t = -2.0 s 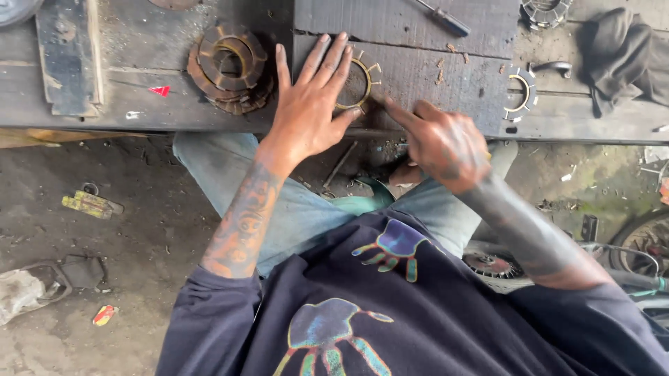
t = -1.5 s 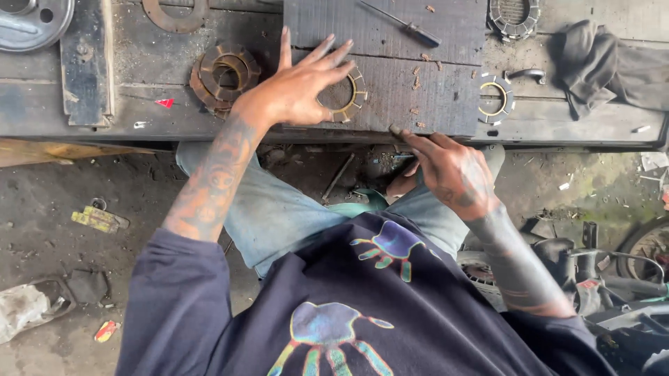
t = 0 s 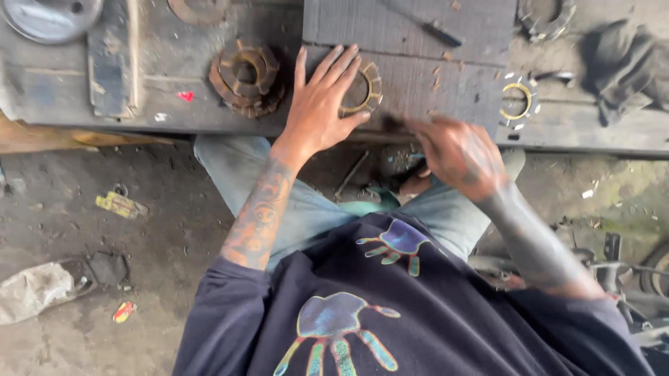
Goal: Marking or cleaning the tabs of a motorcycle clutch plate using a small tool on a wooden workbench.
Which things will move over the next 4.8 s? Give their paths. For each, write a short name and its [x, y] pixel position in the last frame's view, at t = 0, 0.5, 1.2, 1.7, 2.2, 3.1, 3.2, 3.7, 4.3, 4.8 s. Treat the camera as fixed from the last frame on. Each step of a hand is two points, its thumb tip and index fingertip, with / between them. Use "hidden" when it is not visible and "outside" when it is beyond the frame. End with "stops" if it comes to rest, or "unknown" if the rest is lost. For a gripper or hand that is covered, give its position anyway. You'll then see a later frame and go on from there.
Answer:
brown clutch friction plate: [355, 88] [328, 86] [367, 81] [361, 79] [315, 92] [236, 75] [237, 79] [242, 70] stops
yellow-handled wire brush: [399, 123] [535, 162] [552, 170] [536, 164] [504, 146] [598, 152] [613, 142] [489, 122] [316, 59] [372, 18]
large grey rag: [625, 67] [625, 67] [625, 67] [625, 67] [625, 67] [625, 67] [625, 67] [625, 67] [622, 96] [633, 97]
left hand: [364, 114]/[358, 57] [311, 74]/[304, 49] [346, 77]/[350, 62] [349, 96]/[349, 78] [288, 110]/[278, 78] [257, 126]/[249, 83] [254, 126]/[252, 89] [385, 157]/[385, 127] [320, 104]/[322, 98] [388, 55]/[373, 31]
right hand: [423, 136]/[409, 121] [531, 170]/[530, 161] [544, 179]/[549, 167] [529, 173]/[533, 157] [501, 160]/[506, 137] [586, 159]/[604, 144] [599, 158]/[610, 144] [486, 138]/[493, 113] [592, 76]/[640, 47] unknown

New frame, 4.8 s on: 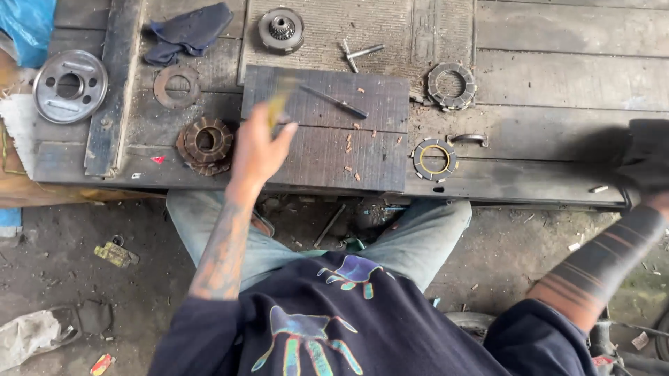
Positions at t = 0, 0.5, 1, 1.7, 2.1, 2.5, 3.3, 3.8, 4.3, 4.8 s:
yellow-handled wire brush: [276, 104] [324, 79] [202, 133] [209, 133] [222, 125] [225, 128] [223, 125] [235, 124] [229, 113] [237, 96]
black-handled knife: [337, 102] [312, 79] [210, 137] [215, 133] [230, 129] [234, 132] [232, 130] [242, 129] [236, 119] [244, 114]
large grey rag: [586, 137] [587, 138] [353, 157] [388, 74] [374, 143] [464, 110] [447, 102] [374, 127] [505, 103] [610, 82]
left hand: [294, 127]/[281, 113] [312, 93]/[308, 79] [216, 144]/[210, 145] [223, 145]/[217, 147] [234, 138]/[226, 142] [239, 142]/[232, 145] [240, 140]/[234, 144] [244, 142]/[236, 140] [240, 132]/[229, 125] [255, 124]/[248, 121]

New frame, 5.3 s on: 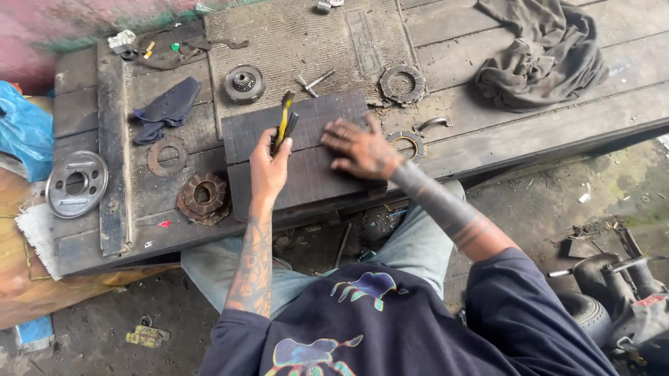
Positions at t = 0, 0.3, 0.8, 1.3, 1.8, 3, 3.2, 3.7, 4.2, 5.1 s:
dark clutch plate with yellow inner ring: [405, 147] [405, 147] [395, 135] [390, 110] [312, 151] [312, 151] [312, 151] [308, 153] [311, 162] [327, 169]
yellow-handled wire brush: [283, 122] [284, 112] [297, 118] [301, 120] [297, 119] [283, 122] [285, 121] [277, 129] stops
black-handled knife: [292, 124] [277, 111] [290, 115] [298, 113] [299, 107] [340, 141] [344, 142] [348, 134] [333, 167] [313, 164]
left hand: [288, 143]/[285, 137] [281, 124]/[279, 113] [285, 133]/[288, 117] [285, 135]/[286, 117] [277, 131]/[283, 111] [273, 148]/[269, 126] [275, 147]/[269, 123] [303, 173]/[300, 148] [304, 183]/[286, 158] [318, 190]/[298, 152]
right hand: [330, 166]/[320, 137] [417, 104]/[420, 94] [407, 126]/[413, 114] [410, 103]/[419, 92] [313, 116]/[310, 112] [329, 144]/[335, 134] [331, 145]/[337, 135] [346, 140]/[352, 130] [338, 188]/[337, 165] [323, 181]/[312, 163]

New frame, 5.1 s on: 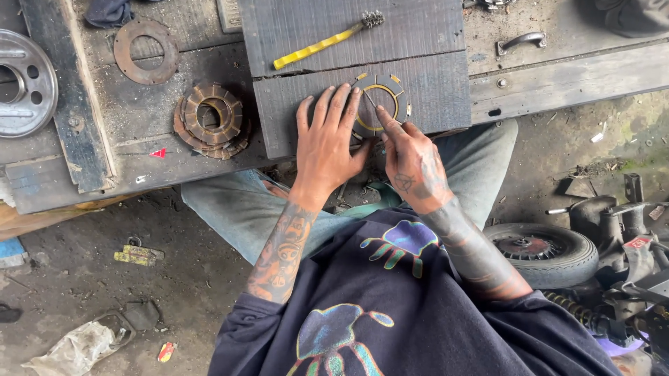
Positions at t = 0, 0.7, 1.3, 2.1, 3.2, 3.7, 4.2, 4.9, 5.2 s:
dark clutch plate with yellow inner ring: [376, 107] [378, 110] [374, 96] [378, 119] [378, 111] [384, 94] [368, 109] [371, 116] [362, 121]
black-handled knife: [377, 110] [378, 103] [376, 82] [424, 117] [381, 108] [374, 95] [372, 102] [353, 83] [395, 94]
left hand: [372, 141]/[358, 88] [371, 143]/[360, 90] [372, 138]/[366, 91] [392, 160]/[369, 118] [374, 146]/[359, 95] [375, 146]/[362, 102] [385, 162]/[367, 133] [366, 144]/[347, 100] [375, 139]/[346, 99]
right hand: [387, 137]/[376, 109] [398, 137]/[381, 104] [398, 107]/[383, 79] [432, 150]/[423, 117] [400, 142]/[383, 111] [401, 127]/[378, 99] [395, 137]/[375, 112] [379, 116]/[363, 86] [410, 122]/[398, 89]

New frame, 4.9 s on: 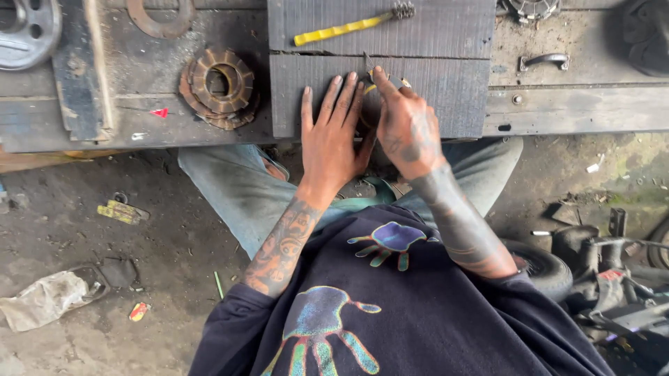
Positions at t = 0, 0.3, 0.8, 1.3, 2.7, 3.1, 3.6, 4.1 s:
dark clutch plate with yellow inner ring: [380, 104] [371, 111] [374, 112] [376, 120] [388, 113] [389, 116] [390, 123] [400, 126]
black-handled knife: [369, 67] [412, 85] [411, 91] [398, 119] [387, 107] [391, 88] [432, 119] [441, 129]
left hand: [373, 133]/[360, 84] [382, 129]/[359, 83] [391, 142]/[374, 88] [392, 143]/[366, 92] [381, 142]/[375, 99] [383, 147]/[380, 106] [399, 137]/[383, 100] [402, 162]/[413, 112]
right hand: [391, 107]/[379, 72] [422, 117]/[415, 81] [417, 125]/[413, 93] [402, 151]/[395, 124] [405, 147]/[392, 110] [414, 125]/[404, 91] [441, 150]/[435, 116] [446, 156]/[444, 125]

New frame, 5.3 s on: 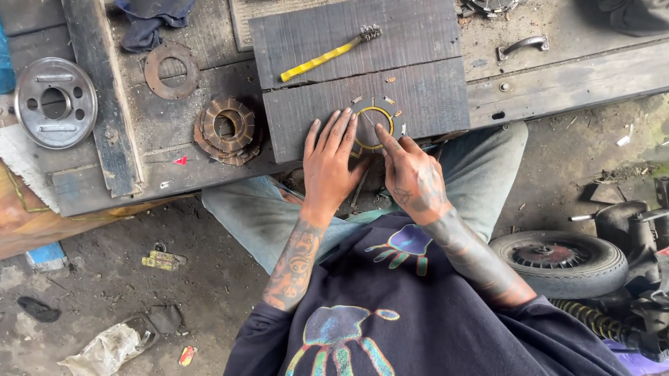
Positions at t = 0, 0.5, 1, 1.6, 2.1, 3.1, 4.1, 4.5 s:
dark clutch plate with yellow inner ring: [373, 127] [371, 126] [370, 121] [376, 124] [371, 121] [371, 113] [375, 134] [371, 130]
black-handled knife: [373, 124] [370, 121] [361, 95] [411, 120] [410, 118] [372, 104] [392, 97] [384, 99]
left hand: [376, 155]/[356, 115] [378, 153]/[354, 113] [376, 159]/[358, 117] [372, 154]/[367, 100] [382, 159]/[348, 109] [378, 149]/[358, 99] [362, 137]/[373, 110] [374, 143]/[362, 107]
right hand: [389, 152]/[379, 127] [390, 154]/[375, 125] [387, 129]/[370, 100] [424, 155]/[417, 125] [421, 153]/[416, 120] [392, 143]/[377, 107] [410, 123]/[399, 94] [388, 126]/[403, 83]

